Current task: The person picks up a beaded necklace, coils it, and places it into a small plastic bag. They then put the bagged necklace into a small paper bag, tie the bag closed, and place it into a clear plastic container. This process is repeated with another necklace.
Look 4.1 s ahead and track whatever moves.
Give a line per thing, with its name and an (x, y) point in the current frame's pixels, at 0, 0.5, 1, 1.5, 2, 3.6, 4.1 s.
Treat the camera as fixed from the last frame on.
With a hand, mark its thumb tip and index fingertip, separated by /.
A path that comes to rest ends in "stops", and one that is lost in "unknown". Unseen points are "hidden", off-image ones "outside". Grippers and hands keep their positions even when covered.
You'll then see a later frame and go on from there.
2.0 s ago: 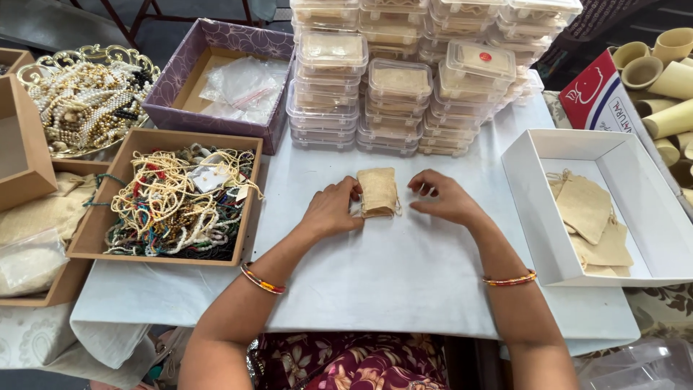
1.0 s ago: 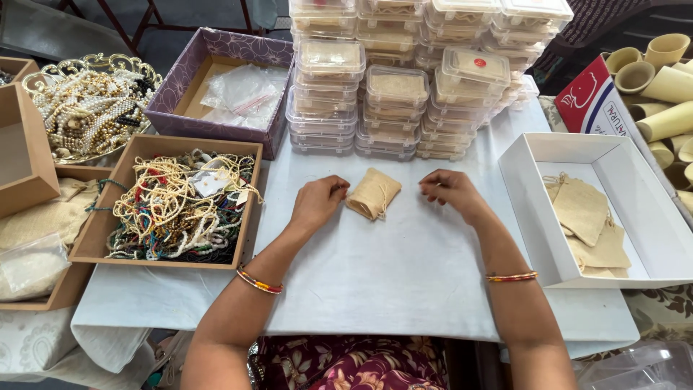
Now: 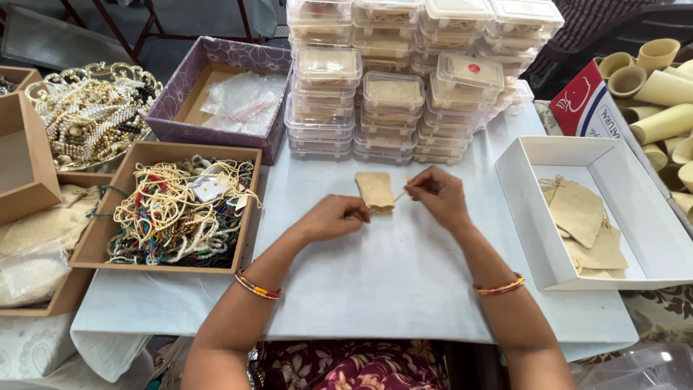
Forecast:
beige drawstring pouch: (375, 191) (368, 209) (372, 208) (374, 222) (375, 218) (358, 175) (356, 166)
clear plastic container: hidden hidden hidden hidden hidden outside (390, 195)
left hand: (357, 222)/(364, 217) (364, 210)/(365, 197) (370, 221)/(369, 201) (370, 219)/(368, 212) (371, 220)/(361, 206) (350, 187)/(356, 184) (345, 181)/(350, 176)
right hand: (410, 189)/(414, 184) (365, 234)/(361, 227) (375, 219)/(375, 202) (380, 217)/(377, 215) (392, 212)/(394, 205) (654, 324)/(659, 321) (433, 173)/(415, 162)

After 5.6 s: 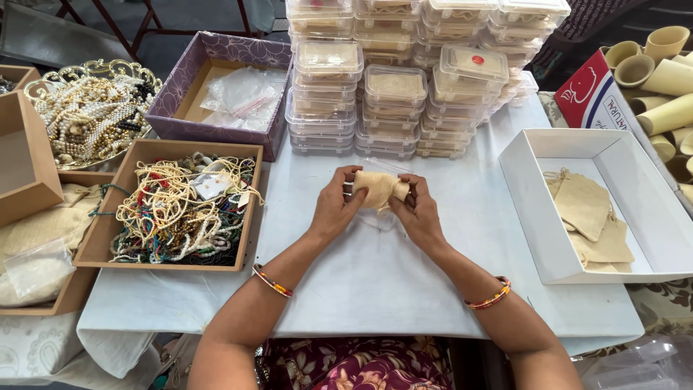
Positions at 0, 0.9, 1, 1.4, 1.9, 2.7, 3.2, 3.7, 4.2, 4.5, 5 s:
beige drawstring pouch: (378, 190) (382, 196) (382, 196) (383, 197) (384, 202) (377, 213) (377, 205) stops
clear plastic container: (380, 199) (386, 194) (386, 194) (387, 194) (385, 198) (377, 214) (377, 205) stops
left hand: (365, 190)/(359, 169) (360, 208)/(361, 201) (362, 212)/(360, 203) (367, 218)/(355, 208) (376, 225)/(368, 205) (364, 226)/(363, 201) (375, 221)/(369, 180) (377, 221)/(368, 195) (375, 201)/(365, 185) (381, 208)/(372, 174) (375, 201)/(369, 182)
right hand: (389, 201)/(400, 176) (396, 216)/(398, 208) (389, 222)/(395, 211) (386, 228)/(395, 216) (387, 230)/(398, 213) (390, 231)/(398, 200) (391, 219)/(392, 187) (389, 222)/(391, 183) (390, 217)/(391, 185) (396, 208)/(385, 196) (387, 227)/(385, 192)

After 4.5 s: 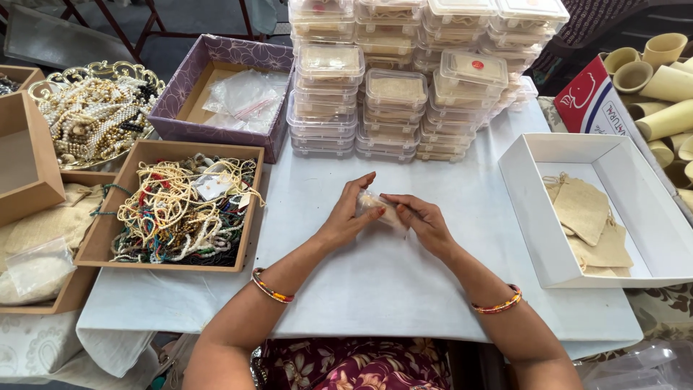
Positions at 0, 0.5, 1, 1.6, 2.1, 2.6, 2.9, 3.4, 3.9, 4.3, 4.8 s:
beige drawstring pouch: (382, 209) (384, 206) (386, 210) (440, 175) hidden hidden hidden hidden hidden hidden hidden
clear plastic container: (382, 209) (384, 206) (386, 210) (440, 174) (567, 72) (536, 69) (536, 73) (531, 76) (535, 59) stops
left hand: (383, 209)/(374, 175) (377, 202)/(371, 183) (378, 205)/(373, 188) (390, 222)/(381, 187) (388, 239)/(389, 220) (390, 238)/(389, 218) (391, 240)/(390, 220) (391, 239)/(389, 220) (383, 236)/(382, 217) (288, 153)/(282, 156) (149, 136)/(141, 137)
right hand: (398, 209)/(387, 197) (389, 228)/(387, 194) (399, 211)/(399, 187) (465, 177)/(460, 164) (596, 71)/(599, 80) (539, 81)/(542, 81) (547, 87)/(538, 78) (531, 95)/(531, 81) (575, 22)/(578, 3) (382, 191)/(377, 172) (387, 188)/(386, 172)

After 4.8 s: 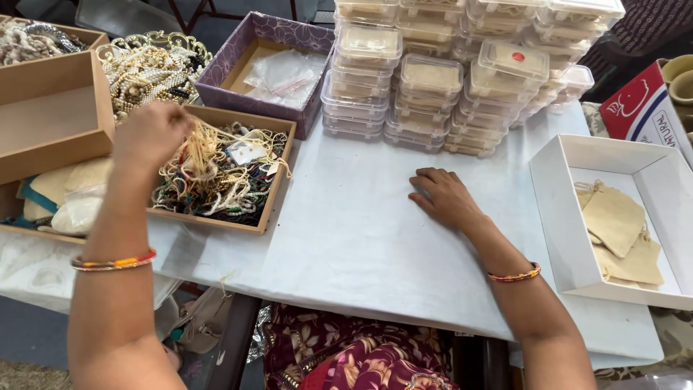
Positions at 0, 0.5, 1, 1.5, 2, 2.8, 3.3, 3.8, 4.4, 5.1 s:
cream beaded necklace: (198, 146) (293, 81) (417, 223) (432, 218) (419, 216) (473, 143) (575, 163) (501, 190) (446, 198) (446, 174)
cream beaded necklace: hidden hidden (308, 185) (325, 192) (325, 192) (325, 192) (368, 199) (261, 112) hidden hidden
left hand: (193, 123)/(185, 123) outside (372, 201)/(375, 197) (400, 201)/(396, 204) (406, 224)/(402, 218) (446, 167)/(453, 188) (366, 209)/(355, 193) (263, 92)/(247, 95) (443, 188)/(444, 179) (367, 168)/(354, 178)
right hand: (412, 196)/(413, 180) (417, 193)/(415, 182) (431, 189)/(428, 180) (427, 187)/(417, 177) (427, 228)/(426, 218) (504, 118)/(506, 112) (641, 125)/(637, 127) (521, 141)/(518, 140) (461, 174)/(458, 163) (533, 183)/(529, 174)

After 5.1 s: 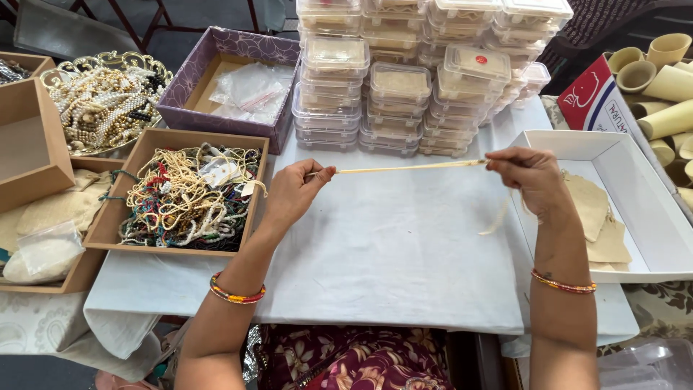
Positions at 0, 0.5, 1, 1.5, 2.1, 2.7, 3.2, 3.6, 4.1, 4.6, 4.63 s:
cream beaded necklace: (412, 167) (433, 180) (433, 183) (392, 196) (363, 189) (363, 187) (368, 185) (363, 196) (365, 190) (369, 198) (368, 198)
left hand: (334, 168)/(323, 179) (379, 170)/(376, 173) (351, 166)/(361, 167) (346, 167)/(356, 164) (353, 181)/(357, 182) (345, 168)/(366, 194) (358, 182)/(370, 186) (366, 192)/(363, 200) (364, 198)/(365, 194) (365, 203)/(367, 204) (364, 202)/(366, 204)
right hand: (493, 168)/(489, 160) (377, 182)/(368, 171) (369, 194)/(370, 190) (355, 199)/(352, 198) (357, 196)/(366, 198) (378, 183)/(377, 188) (384, 176)/(382, 184) (367, 196)/(366, 188) (383, 181)/(372, 180) (368, 213)/(371, 189) (368, 213)/(370, 189)

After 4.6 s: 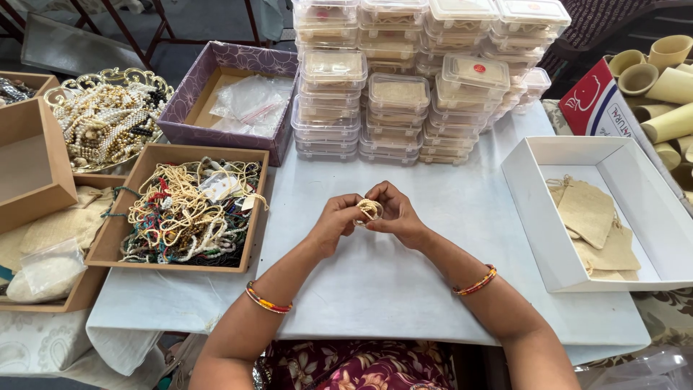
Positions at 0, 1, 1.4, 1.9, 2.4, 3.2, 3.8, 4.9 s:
cream beaded necklace: (369, 208) (369, 207) (363, 201) (364, 209) (364, 205) (354, 201) (359, 206) (359, 198)
left hand: (364, 212)/(367, 213) (364, 209)/(366, 203) (362, 206)/(364, 192) (362, 211)/(365, 199) (364, 205)/(368, 195) (355, 202)/(354, 193) (357, 204)/(361, 199) (357, 199)/(356, 190)
right hand: (368, 223)/(371, 199) (371, 216)/(376, 202) (372, 210)/(374, 203) (386, 196)/(385, 187) (367, 209)/(367, 203) (363, 213)/(365, 204) (366, 208)/(366, 201) (364, 204)/(359, 184)

